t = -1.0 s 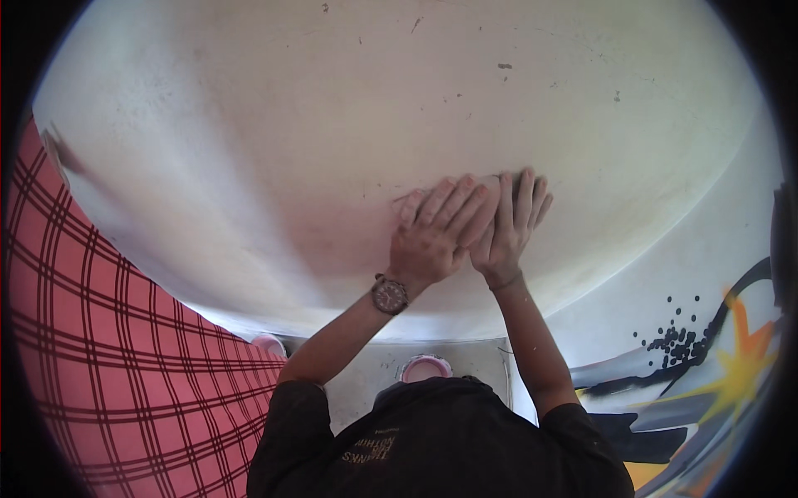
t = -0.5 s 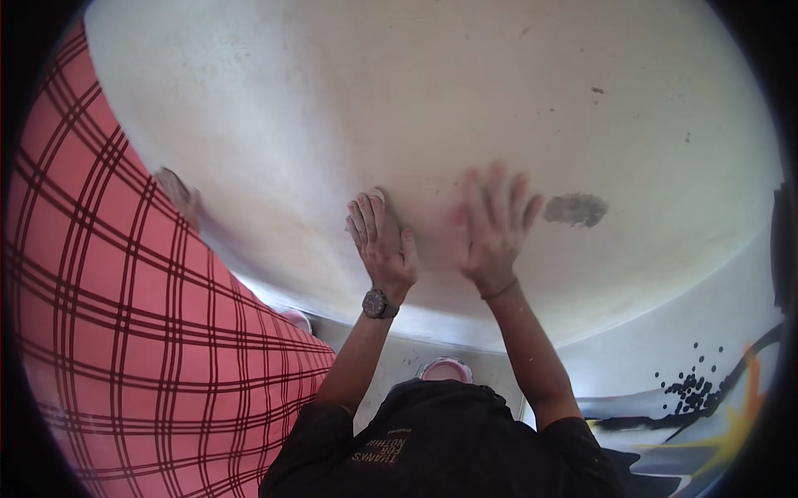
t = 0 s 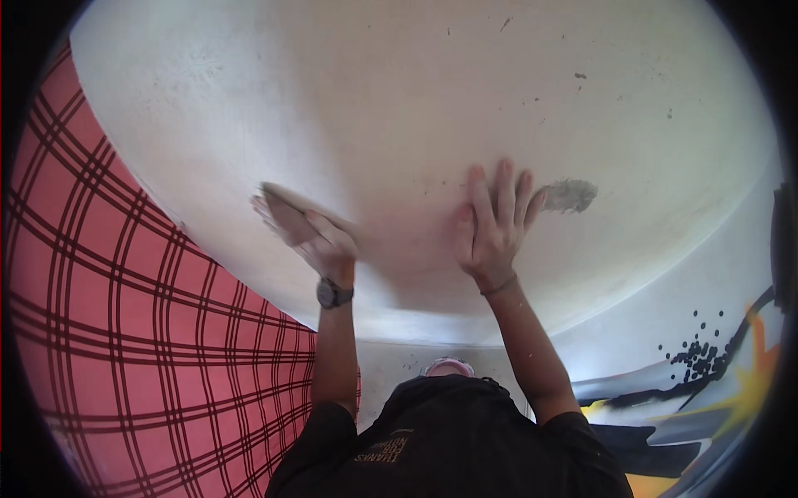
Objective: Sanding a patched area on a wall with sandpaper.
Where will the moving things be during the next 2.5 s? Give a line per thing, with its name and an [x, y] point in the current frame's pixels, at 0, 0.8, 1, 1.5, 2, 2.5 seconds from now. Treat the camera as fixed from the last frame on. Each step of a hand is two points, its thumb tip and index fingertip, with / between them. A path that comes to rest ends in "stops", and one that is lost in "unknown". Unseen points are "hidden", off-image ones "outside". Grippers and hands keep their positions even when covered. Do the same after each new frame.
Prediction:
brown sandpaper sheet: [292, 215] [249, 223] [259, 228] [209, 226] [389, 225] [539, 191]
left hand: [308, 211]/[264, 198] [269, 217]/[248, 206] [271, 219]/[244, 213] [236, 220]/[222, 220] [420, 226]/[386, 197] [558, 225]/[567, 185]
right hand: [470, 205]/[474, 163] [352, 224]/[336, 191] [298, 224]/[280, 192] [302, 230]/[276, 201] [511, 223]/[519, 187] [578, 245]/[597, 209]

